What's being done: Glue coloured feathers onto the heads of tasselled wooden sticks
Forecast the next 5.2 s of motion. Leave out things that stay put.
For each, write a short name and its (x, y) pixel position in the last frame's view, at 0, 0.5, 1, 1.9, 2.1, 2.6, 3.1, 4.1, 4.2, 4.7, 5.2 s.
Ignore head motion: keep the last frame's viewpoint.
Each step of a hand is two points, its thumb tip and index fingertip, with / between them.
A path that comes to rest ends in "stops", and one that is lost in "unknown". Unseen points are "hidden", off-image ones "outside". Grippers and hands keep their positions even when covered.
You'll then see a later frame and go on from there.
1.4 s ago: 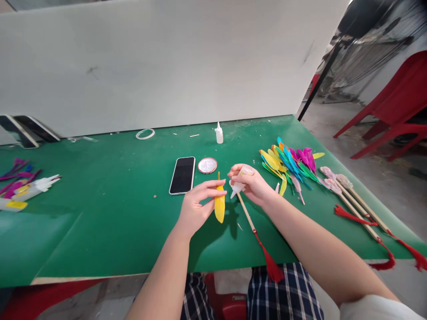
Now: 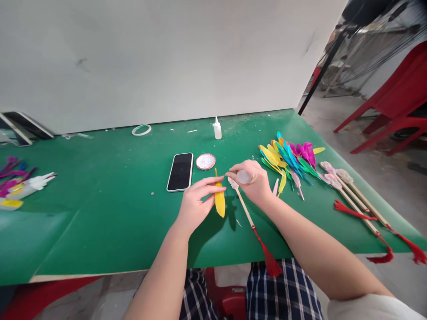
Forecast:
yellow feather: (220, 198) (225, 208) (237, 213) (236, 213) (236, 214) (236, 213) (231, 208) (225, 205) (226, 205) (232, 208) (240, 216)
white glue bottle with yellow label: (242, 178) (258, 163) (259, 163) (256, 164) (255, 165) (255, 166) (249, 166) (248, 167) (248, 169) (263, 161) (266, 164)
left hand: (218, 191)/(227, 190) (223, 198)/(233, 200) (235, 203)/(248, 208) (235, 203)/(247, 208) (235, 203)/(248, 208) (234, 203)/(246, 207) (228, 198)/(239, 201) (225, 195)/(234, 198) (226, 196)/(235, 198) (230, 198)/(241, 203) (240, 205)/(251, 211)
right hand: (227, 174)/(230, 174) (247, 155)/(246, 146) (275, 142)/(253, 154) (277, 142)/(254, 154) (276, 142)/(253, 153) (274, 142)/(254, 154) (238, 165)/(241, 162) (234, 176)/(230, 160) (234, 176)/(232, 166) (251, 156)/(244, 148) (284, 143)/(253, 148)

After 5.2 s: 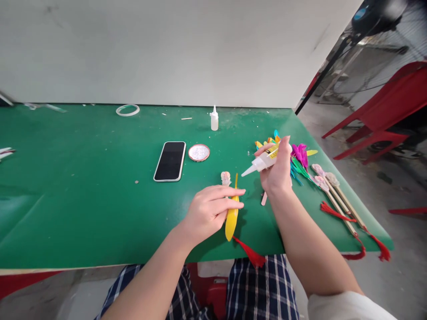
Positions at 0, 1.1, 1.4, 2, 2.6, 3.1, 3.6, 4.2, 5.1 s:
yellow feather: (233, 213) (233, 214) (233, 214) (231, 210) (227, 206) (228, 208) (232, 213) (232, 212) (225, 202)
white glue bottle with yellow label: (264, 161) (262, 161) (262, 161) (269, 154) (254, 155) (266, 158) (260, 157) (259, 158) (264, 153)
left hand: (234, 202)/(245, 209) (235, 202)/(245, 208) (235, 202)/(245, 208) (233, 199)/(242, 205) (226, 195)/(238, 200) (229, 197)/(239, 202) (235, 203)/(244, 208) (235, 203)/(245, 208) (224, 192)/(236, 197)
right hand: (287, 141)/(252, 143) (281, 140)/(251, 146) (282, 141)/(250, 146) (266, 141)/(263, 148) (237, 157)/(242, 151) (280, 138)/(254, 151) (279, 141)/(249, 148) (279, 139)/(252, 153) (254, 145)/(254, 148)

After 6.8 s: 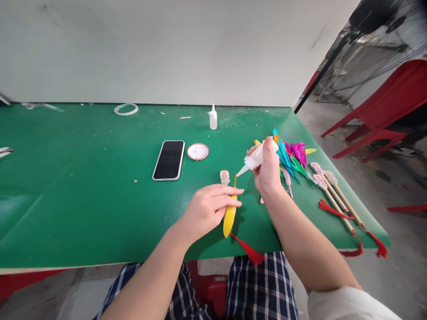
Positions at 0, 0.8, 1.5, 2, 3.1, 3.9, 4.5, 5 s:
right hand: (273, 138)/(251, 155) (270, 137)/(250, 155) (269, 138)/(250, 155) (270, 138)/(250, 154) (268, 138)/(251, 154) (270, 139)/(252, 152) (269, 140)/(249, 151) (270, 137)/(256, 146)

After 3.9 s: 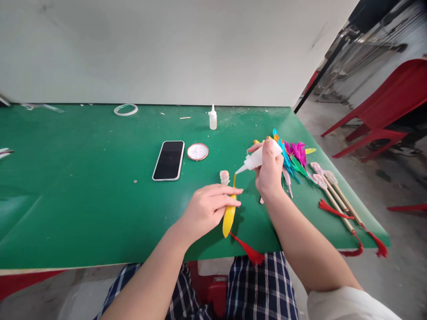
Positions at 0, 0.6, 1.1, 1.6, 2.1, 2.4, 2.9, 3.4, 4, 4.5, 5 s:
yellow feather: (230, 211) (231, 211) (225, 209) (213, 202) (209, 200) (209, 200) (203, 199) (198, 197) (177, 190) (163, 178) (158, 161)
white glue bottle with yellow label: (259, 157) (259, 157) (263, 152) (244, 150) (243, 153) (239, 157) (242, 159) stops
wooden stick with pink head and red tassel: (228, 221) (228, 221) (228, 221) (228, 221) (228, 221) (228, 221) (228, 221) (228, 221) (226, 214) (241, 201) (230, 192)
left hand: (232, 200)/(242, 206) (233, 201)/(243, 207) (227, 200)/(238, 206) (216, 193)/(226, 196) (212, 190)/(221, 194) (211, 190)/(222, 194) (205, 189)/(215, 193) (200, 187)/(210, 189) (184, 181)/(186, 182) (183, 173)/(176, 166) (173, 161)/(169, 155)
right hand: (269, 139)/(251, 152) (269, 140)/(249, 151) (270, 137)/(255, 146) (238, 155)/(246, 145) (233, 158)/(238, 151) (229, 162)/(238, 154) (231, 166)/(240, 158) (265, 148)/(269, 141) (222, 188)/(230, 192) (222, 181)/(225, 184) (213, 173)/(213, 165)

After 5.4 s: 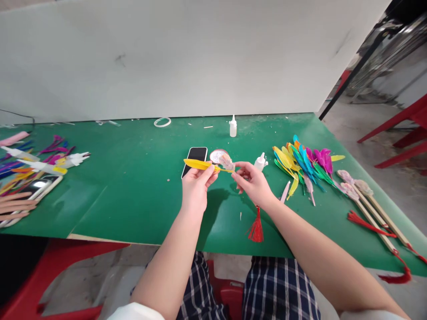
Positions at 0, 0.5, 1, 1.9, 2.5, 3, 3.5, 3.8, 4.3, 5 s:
left hand: (214, 166)/(210, 162) (213, 165)/(209, 162) (214, 165)/(210, 163) (213, 166)/(209, 162) (213, 165)/(210, 162) (214, 166)/(210, 163) (216, 166)/(212, 164) (217, 167)/(213, 164) (219, 167)/(215, 165) (227, 170)/(227, 173)
right hand: (233, 175)/(232, 167) (234, 174)/(233, 166) (234, 175)/(233, 166) (233, 175)/(232, 167) (233, 175)/(232, 167) (233, 175)/(232, 168) (232, 175)/(230, 170) (231, 175)/(230, 172) (232, 173)/(232, 175) (231, 174)/(231, 178)

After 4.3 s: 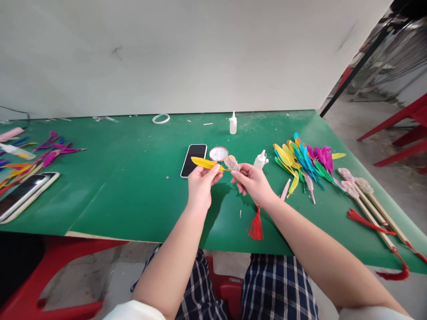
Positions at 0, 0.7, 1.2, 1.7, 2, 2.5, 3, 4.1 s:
wooden stick with pink head and red tassel: (250, 193) (249, 195) (248, 197) (246, 198) (246, 198) (247, 199) (246, 199) (237, 200)
left hand: (220, 165)/(216, 162) (228, 168)/(228, 171) (229, 168)/(228, 171) (229, 168)/(227, 171) (228, 168)/(227, 172) (224, 165)/(224, 168) (222, 165)/(223, 167) (230, 170)/(225, 160)

